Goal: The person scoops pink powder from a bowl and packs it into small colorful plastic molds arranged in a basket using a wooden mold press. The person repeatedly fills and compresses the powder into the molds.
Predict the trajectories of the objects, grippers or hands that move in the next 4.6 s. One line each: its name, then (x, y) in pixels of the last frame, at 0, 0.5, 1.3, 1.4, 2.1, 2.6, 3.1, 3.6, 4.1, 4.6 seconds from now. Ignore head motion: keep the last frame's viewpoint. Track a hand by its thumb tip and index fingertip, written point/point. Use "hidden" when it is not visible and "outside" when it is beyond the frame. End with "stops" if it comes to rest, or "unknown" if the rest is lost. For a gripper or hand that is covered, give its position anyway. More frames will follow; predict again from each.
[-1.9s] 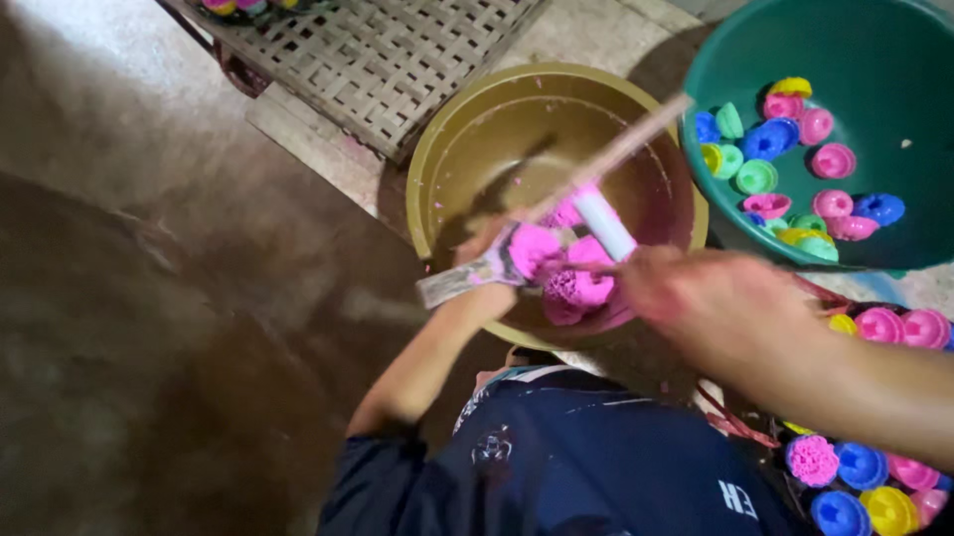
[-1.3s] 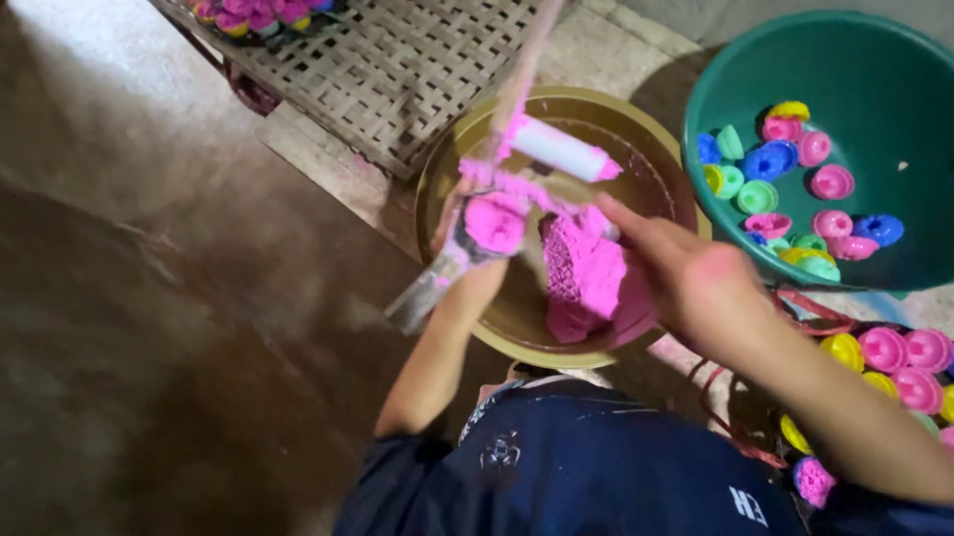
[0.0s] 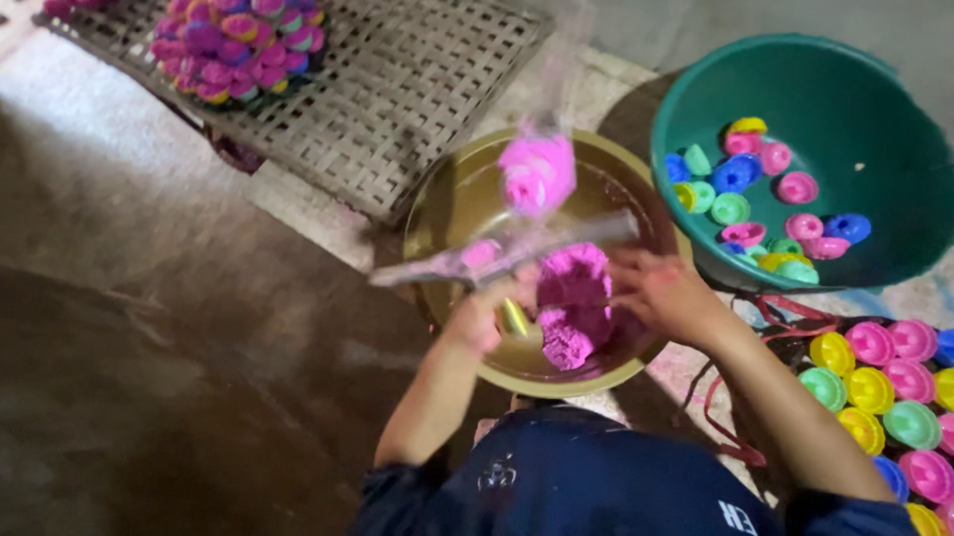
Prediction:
wooden press half with brass tube: (484, 259) (648, 355) (912, 441) (953, 462) (944, 483) (927, 452) (936, 445) (936, 446) (935, 449) outside
wooden plunger with white piston: (543, 156) (879, 374) outside outside outside outside outside outside outside outside
left hand: (520, 291)/(525, 275) (651, 386)/(665, 352) outside (915, 366)/outside (944, 338)/outside (939, 307)/outside (938, 302)/outside outside (904, 331)/(939, 377) (911, 393)/(936, 376)
right hand: (619, 294)/(607, 260) (834, 403)/(891, 299) outside outside outside outside outside outside outside outside

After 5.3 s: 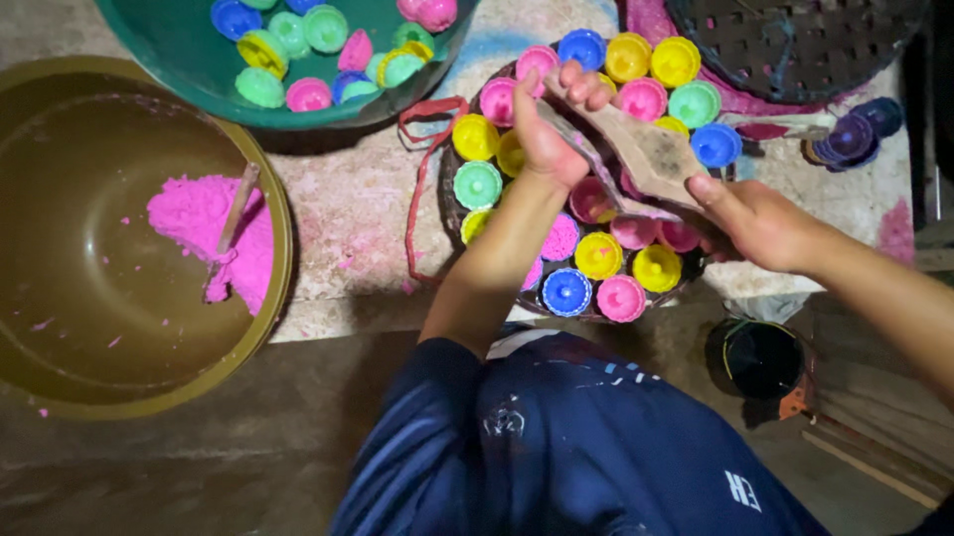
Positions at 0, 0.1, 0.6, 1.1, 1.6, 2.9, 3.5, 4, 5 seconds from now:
wooden press half with brass tube: (611, 179) (620, 180) (616, 181) (627, 169) (628, 150) outside (100, 515) (86, 485) outside
wooden plunger with white piston: (656, 156) (656, 155) (651, 159) (659, 142) (666, 132) outside (118, 408) outside outside
thin wooden scooping stick: (236, 217) (236, 217) (236, 217) (236, 217) (236, 217) (236, 217) hidden hidden (246, 288)
left hand: (534, 66)/(563, 85) (539, 64)/(564, 85) (539, 64)/(565, 84) (544, 53)/(567, 76) (535, 41)/(589, 53) (537, 502)/(561, 478) (145, 521)/(98, 490) (104, 438)/(41, 432) (21, 449)/outside
right hand: (698, 181)/(702, 237) (697, 180)/(704, 226) (694, 183)/(703, 231) (698, 172)/(706, 212) (703, 165)/(708, 202) outside/(643, 481) (113, 333)/(17, 359) (171, 288)/(177, 279) (120, 400)/(131, 373)

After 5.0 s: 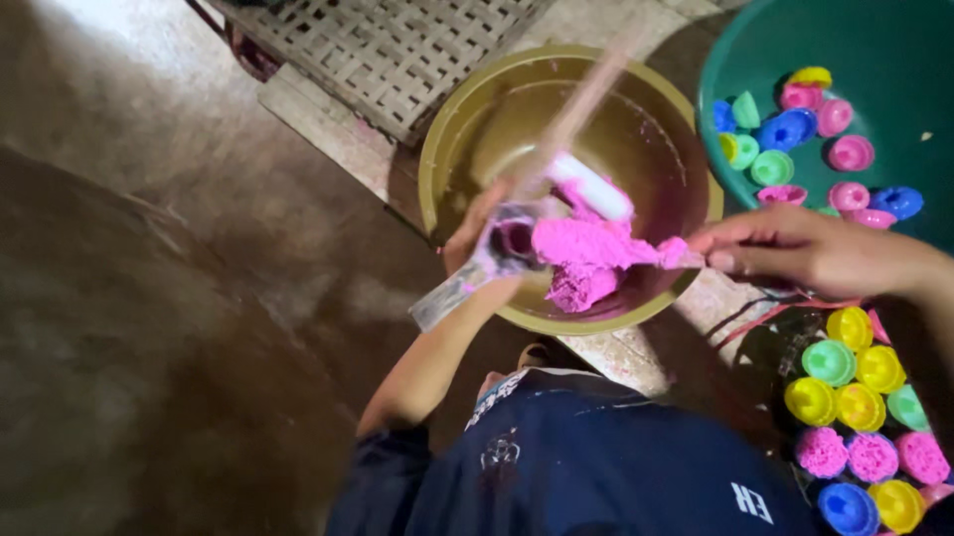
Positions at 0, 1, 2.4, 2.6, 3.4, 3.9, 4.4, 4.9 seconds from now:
wooden press half with brass tube: (513, 241) (539, 236) (507, 160) (488, 156) (722, 340) (921, 440) outside (917, 484)
wooden plunger with white piston: (549, 161) (594, 167) (512, 75) (513, 65) outside outside outside outside
thin wooden scooping stick: (656, 259) (597, 250) (546, 223) (571, 193) (606, 230) stops
left hand: (541, 238)/(527, 192) (545, 249)/(550, 191) (532, 161)/(466, 91) (513, 169)/(490, 131) (749, 388)/(769, 349) (893, 488)/(933, 466) outside (919, 350)/(945, 358)
right hand: (699, 263)/(671, 253) (674, 281)/(660, 257) (597, 256)/(587, 224) (614, 241)/(610, 211) outside outside outside outside

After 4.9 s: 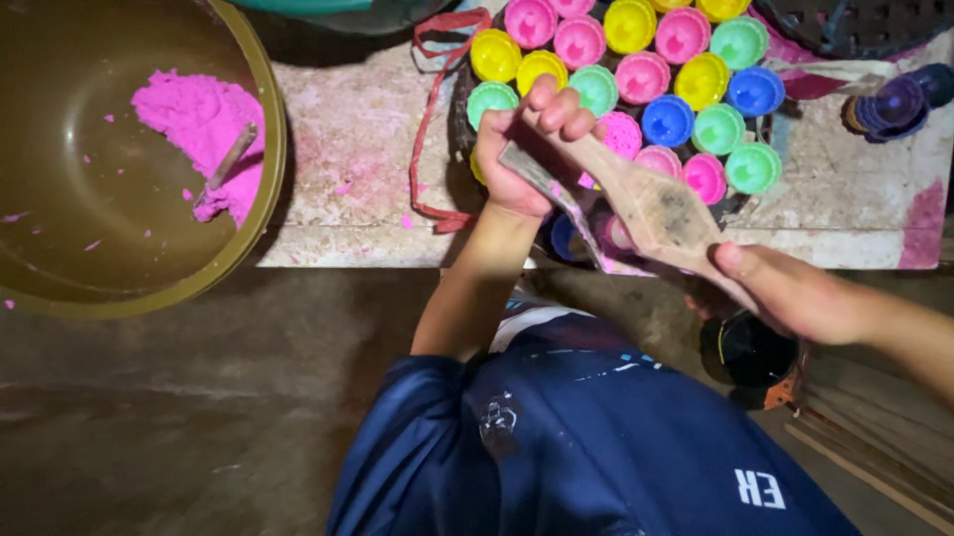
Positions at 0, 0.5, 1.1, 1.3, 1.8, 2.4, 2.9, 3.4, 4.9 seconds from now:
wooden press half with brass tube: (596, 238) (575, 226) (582, 227) (600, 216) (608, 204) (658, 171) (655, 196) (637, 189) (643, 171)
wooden plunger with white piston: (663, 216) (642, 215) (641, 212) (662, 206) (672, 194) (730, 191) (709, 173) (677, 171) (693, 159)
left hand: (513, 119)/(536, 111) (495, 99)/(519, 107) (506, 92)/(533, 97) (516, 89)/(543, 90) (504, 77)/(574, 71) (566, 234)/(570, 176) (555, 42)/(595, 81) (540, 52)/(569, 89) (539, 54)/(594, 65)
right hand: (728, 246)/(696, 289) (688, 251)/(668, 269) (691, 249)/(676, 284) (704, 241)/(692, 275) (721, 237)/(700, 268) (770, 250)/(720, 254) (752, 197)/(741, 258) (722, 196)/(715, 223) (741, 188)/(739, 222)

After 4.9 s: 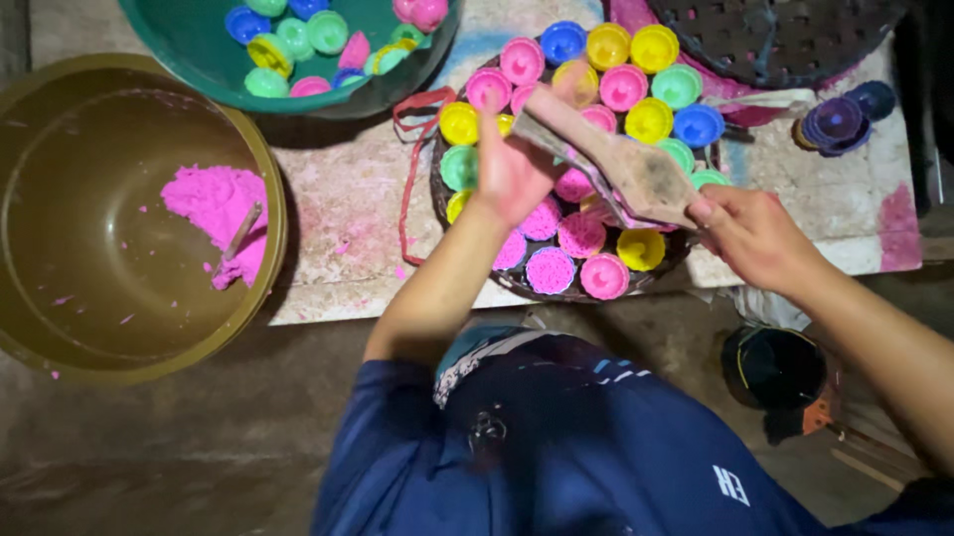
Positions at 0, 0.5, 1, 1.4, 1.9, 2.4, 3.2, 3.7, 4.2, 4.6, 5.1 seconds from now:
wooden press half with brass tube: (608, 194) (631, 147) (397, 533) outside outside (12, 488) (6, 478) outside (106, 408) (60, 415) outside
wooden plunger with white piston: (650, 179) (680, 145) (503, 512) outside (12, 433) outside outside outside (57, 296) (14, 314) outside
thin wooden scooping stick: (241, 238) (241, 238) (241, 238) (241, 238) (251, 255) (261, 270) hidden hidden (224, 281) (178, 338) (136, 325)
left hand: (503, 101)/(552, 106) (546, 264)/(554, 198) (461, 471)/(478, 429) outside outside/(60, 508) (25, 435)/outside (24, 420)/outside (4, 429)/outside (114, 391)/(5, 356) (92, 397)/(56, 351) (42, 395)/(5, 365)
right hand: (695, 200)/(701, 231) (717, 188)/(703, 213) (531, 511)/(492, 390) outside outside (240, 305)/(226, 292) (268, 335)/(270, 329) (243, 325)/(253, 314) (139, 352)/(140, 329) (161, 414)/(63, 401) (108, 406)/(54, 389)

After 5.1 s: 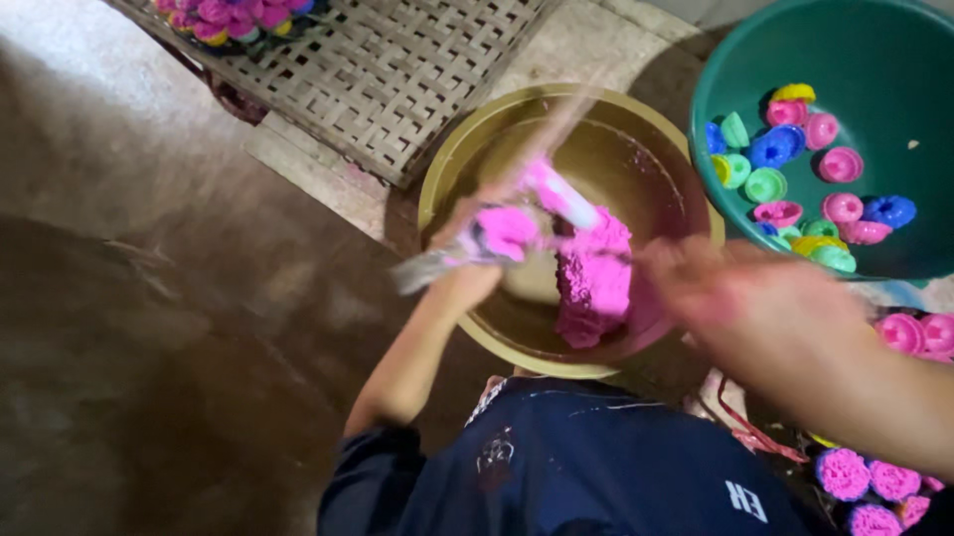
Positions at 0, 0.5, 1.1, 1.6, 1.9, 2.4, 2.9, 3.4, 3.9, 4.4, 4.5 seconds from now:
wooden press half with brass tube: (499, 238) (509, 217) (473, 197) (670, 353) (719, 420) outside outside outside outside (926, 443) (900, 430)
wooden plunger with white piston: (529, 167) (510, 119) (514, 115) (942, 390) (812, 497) outside outside outside outside outside outside
thin wooden scooping stick: (593, 252) (581, 246) (581, 285) stops
round basket of colorful molds: (902, 432) (902, 432) (902, 432) (902, 432) (902, 432) (902, 432) (903, 440) (898, 432) outside stops
left hand: (532, 248)/(538, 220) (533, 216)/(521, 176) (510, 224)/(509, 214) (668, 384)/(686, 350) (745, 499)/(787, 472) (872, 464)/(909, 398) (742, 415)/(740, 370) (794, 315)/(820, 294) (876, 339)/(902, 324) (901, 278)/(936, 303) (868, 273)/(898, 299)
right hand: (686, 296)/(665, 264) (619, 287)/(603, 249) (621, 297)/(613, 255) (916, 411)/(888, 305) (831, 523)/(856, 475) outside outside outside outside outside outside

